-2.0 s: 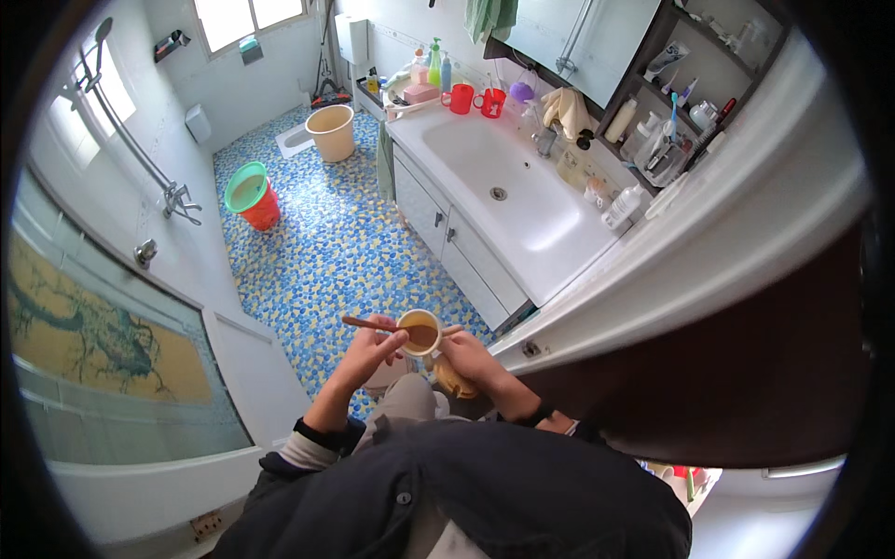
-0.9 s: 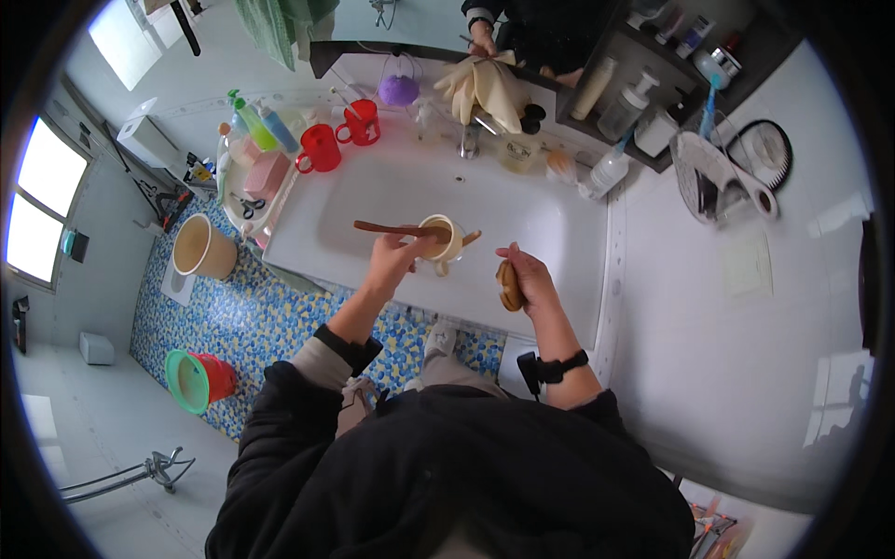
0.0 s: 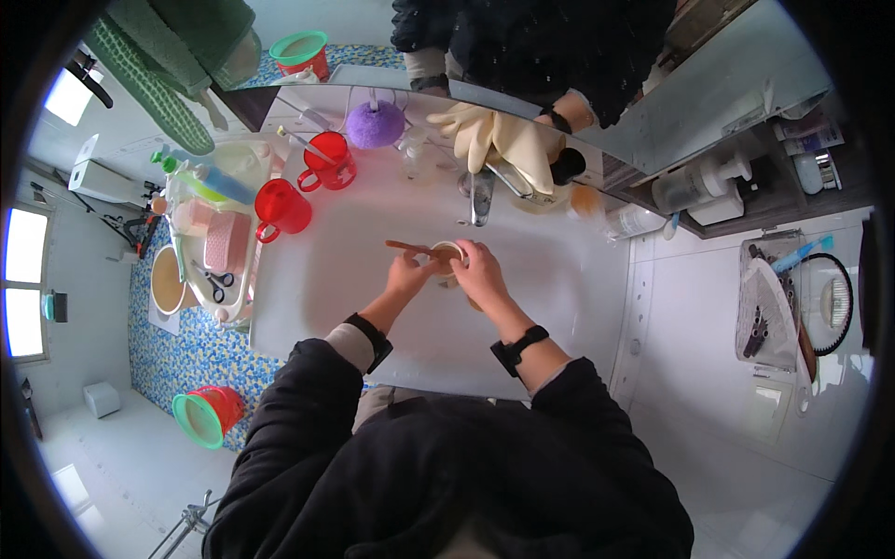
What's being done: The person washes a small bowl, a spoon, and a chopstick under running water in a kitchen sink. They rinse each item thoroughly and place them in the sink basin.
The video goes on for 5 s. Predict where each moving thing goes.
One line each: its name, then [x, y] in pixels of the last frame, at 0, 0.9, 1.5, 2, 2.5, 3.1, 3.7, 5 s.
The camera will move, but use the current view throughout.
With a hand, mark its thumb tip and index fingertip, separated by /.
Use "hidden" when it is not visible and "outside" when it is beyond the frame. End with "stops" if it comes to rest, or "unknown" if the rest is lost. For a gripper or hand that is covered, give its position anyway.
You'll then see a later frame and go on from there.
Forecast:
small cream cup: [446, 259] [458, 300] [463, 274] [469, 251] [459, 236] [471, 238] [544, 223] [553, 219]
brown wooden spoon: [421, 250] [466, 283] [479, 255] [479, 229] [477, 231] [512, 234] [569, 217] [581, 214]
round wooden coaster: [474, 299] [491, 292] stops
left hand: [438, 265]/[428, 252] [405, 256]/[404, 243] [424, 265]/[415, 240] [468, 251]/[475, 237] [464, 231]/[457, 222] [474, 237]/[473, 228] [553, 207]/[554, 220] [546, 212]/[561, 196]
right hand: [458, 256]/[459, 242] [469, 294]/[467, 284] [474, 273]/[477, 263] [508, 210]/[504, 187] [480, 238]/[480, 237] [513, 232]/[517, 201] [562, 213]/[578, 169] [572, 208]/[577, 169]

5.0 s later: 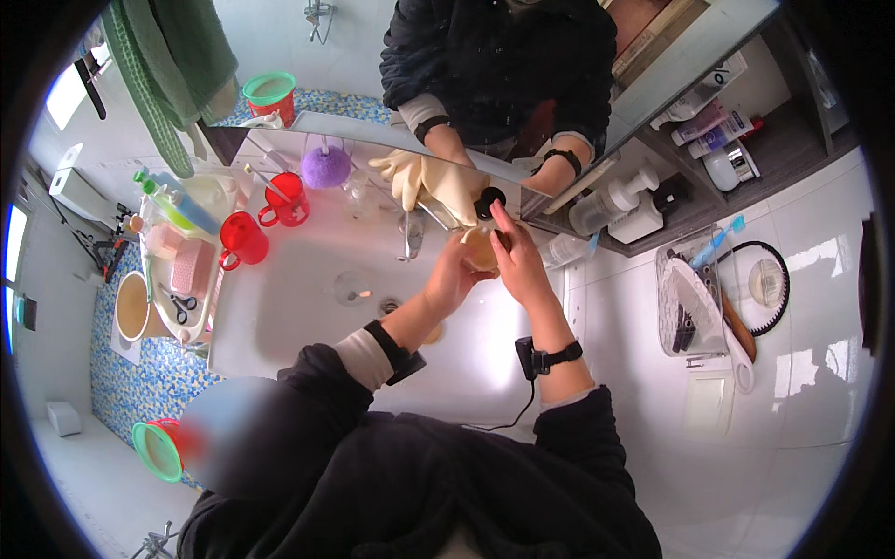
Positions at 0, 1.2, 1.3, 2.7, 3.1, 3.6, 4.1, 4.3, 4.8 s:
small cream cup: [480, 250] [404, 320] [401, 319] [407, 307] [396, 316] [393, 315] [405, 317] [408, 313] [412, 306]
brown wooden spoon: [503, 243] [455, 319] [451, 321] [406, 341] [377, 357] [369, 347] [377, 345] [381, 345] [390, 342]
left hand: [473, 244]/[487, 229] [405, 322]/[409, 308] [397, 322]/[404, 308] [405, 301]/[417, 315] [407, 309]/[405, 328] [391, 323]/[382, 332] [397, 315]/[396, 306] [397, 315]/[397, 299] [409, 289]/[418, 301]
right hand: [495, 238]/[498, 203] [413, 312]/[415, 306] [411, 317]/[413, 313] [421, 286]/[416, 282] [404, 298]/[402, 303] [406, 308]/[408, 309] [411, 309]/[413, 306] [410, 316]/[410, 319] [415, 314]/[416, 299]

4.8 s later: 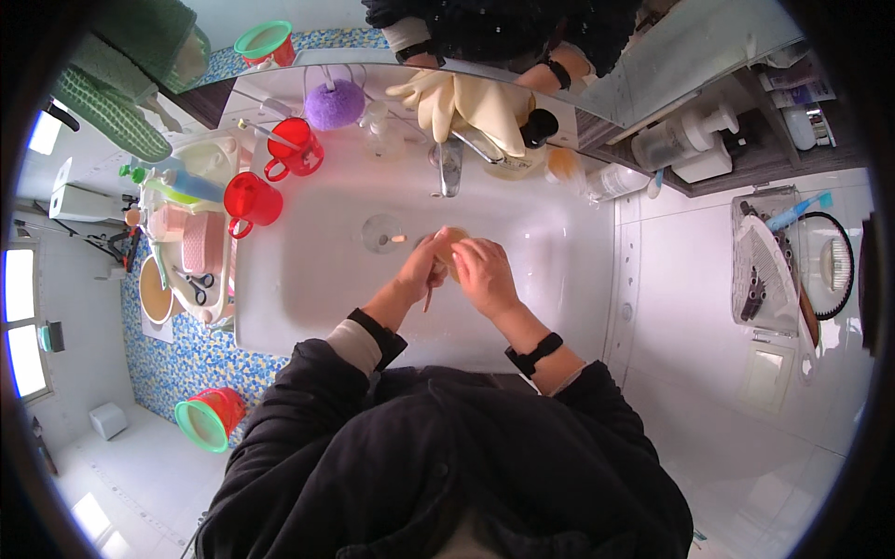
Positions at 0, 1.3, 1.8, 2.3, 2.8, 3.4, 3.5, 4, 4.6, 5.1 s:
small cream cup: [452, 247] [457, 251] [458, 252] [456, 272] [462, 266] [450, 262] [449, 260] [455, 249] [457, 256] [463, 254]
brown wooden spoon: [429, 289] [420, 284] [428, 286] [436, 288] [444, 290] [436, 283] [438, 286] [446, 289] [431, 290] [457, 240]
left hand: [447, 228]/[457, 241] [453, 237]/[454, 239] [450, 240]/[450, 237] [453, 261]/[455, 255] [452, 266]/[452, 253] [446, 246]/[446, 240] stops
right hand: [456, 257]/[457, 240] [467, 242]/[472, 239] [471, 256]/[477, 241] [463, 259]/[467, 252] [468, 259]/[472, 254] [464, 276]/[462, 254] [460, 281]/[457, 257] [460, 271]/[450, 246] [474, 260]/[468, 240] [476, 237]/[459, 249]

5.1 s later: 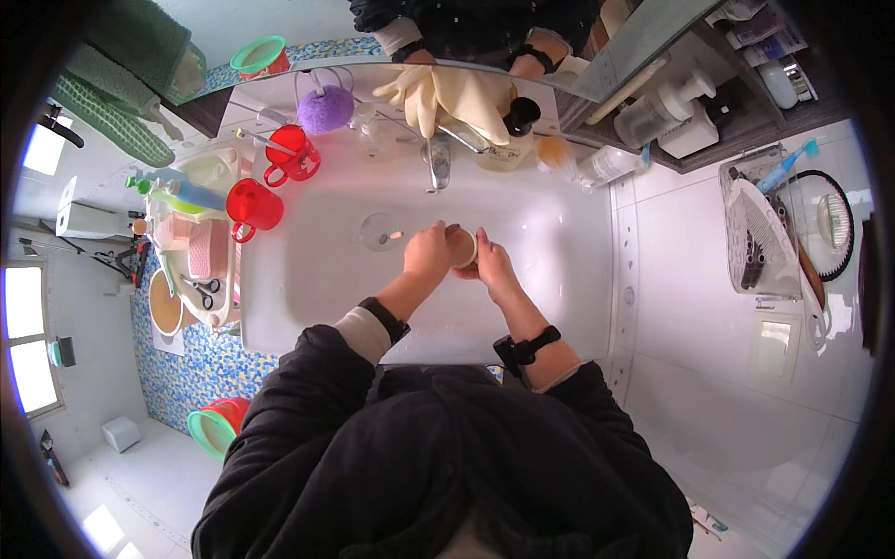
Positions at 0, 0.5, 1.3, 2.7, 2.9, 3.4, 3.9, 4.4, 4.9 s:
small cream cup: [460, 247] [466, 240] [464, 254] hidden [436, 256] stops
brown wooden spoon: [450, 231] [434, 274] [420, 276] [413, 256] stops
clear glass cup: [380, 231] [380, 231] [380, 231] [387, 234] [405, 225] [443, 205] [435, 205] [435, 209] [428, 216]
metal teaspoon with wooden handle: [392, 236] [392, 236] [392, 236] [394, 242] [416, 220] [456, 198] [452, 209] [450, 210] [442, 220]
left hand: [449, 238]/[441, 232] [453, 238]/[462, 240] [441, 236]/[438, 242] [378, 253]/[374, 251] [392, 238]/[384, 245] [431, 208]/[415, 224] [426, 205]/[408, 225] [422, 208]/[408, 228] [415, 227]/[403, 233]
right hand: [473, 230]/[457, 244] [473, 241]/[471, 217] [466, 250]/[463, 236] [402, 242]/[403, 234] [448, 207]/[449, 195] [475, 184]/[475, 160] [463, 209]/[466, 198] [471, 198]/[470, 182] [447, 225]/[452, 227]

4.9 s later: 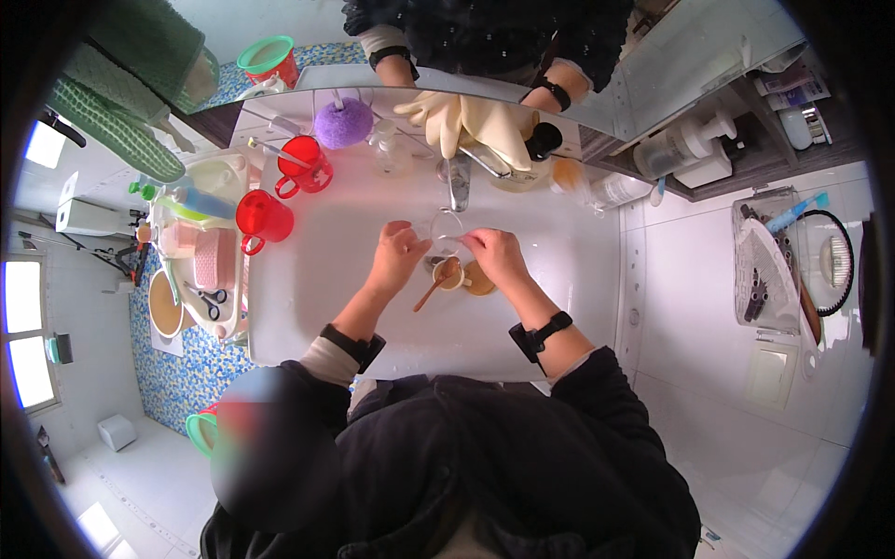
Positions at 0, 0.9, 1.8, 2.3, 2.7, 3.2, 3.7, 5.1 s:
clear glass cup: [442, 235] [455, 248] [521, 193] [524, 198] [510, 237] [453, 226] [457, 237] [422, 267]
metal teaspoon with wooden handle: [454, 238] [550, 217] [545, 166] [561, 158] [541, 171] [516, 188] hidden [485, 290]
left hand: [428, 244]/[415, 250] [441, 254]/[430, 258] [520, 197]/[515, 202] [522, 210]/[511, 213] [488, 246]/[482, 253] [442, 227]/[433, 230] [437, 230]/[437, 239] [405, 258]/[411, 256]
right hand: [460, 244]/[465, 246] [543, 216]/[550, 213] [546, 175]/[545, 154] [550, 173]/[542, 148] [552, 195]/[543, 177] [502, 188]/[498, 174] [508, 201]/[508, 204] [433, 261]/[427, 259]

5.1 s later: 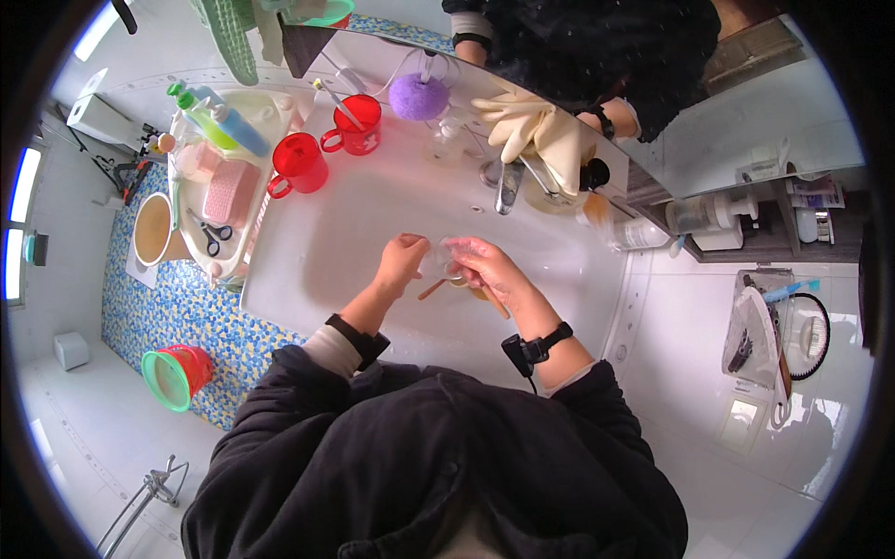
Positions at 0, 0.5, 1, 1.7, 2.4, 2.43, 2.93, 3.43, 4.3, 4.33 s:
clear glass cup: [441, 257] [449, 259] [444, 260] [432, 256] [437, 255] [437, 255] [436, 253] [460, 262] [445, 255] [446, 255]
metal teaspoon with wooden handle: [491, 295] [480, 288] [469, 259] [464, 230] [465, 238] [465, 238] [444, 237] [429, 233] [411, 225] [411, 226]
left hand: [427, 245]/[430, 244] [431, 246]/[434, 247] [436, 247]/[434, 249] [417, 228]/[432, 250] [418, 230]/[426, 244] [418, 230]/[426, 244] [416, 229]/[428, 246] [447, 249]/[442, 254] [432, 242]/[432, 244] [433, 243]/[432, 245]
right hand: [456, 254]/[450, 251] [472, 230]/[458, 244] [468, 224]/[460, 248] [449, 217]/[442, 240] [439, 244]/[434, 239] [439, 244]/[434, 240] [437, 241]/[432, 239] [486, 228]/[470, 237] [434, 259]/[430, 262] [433, 259]/[429, 262]

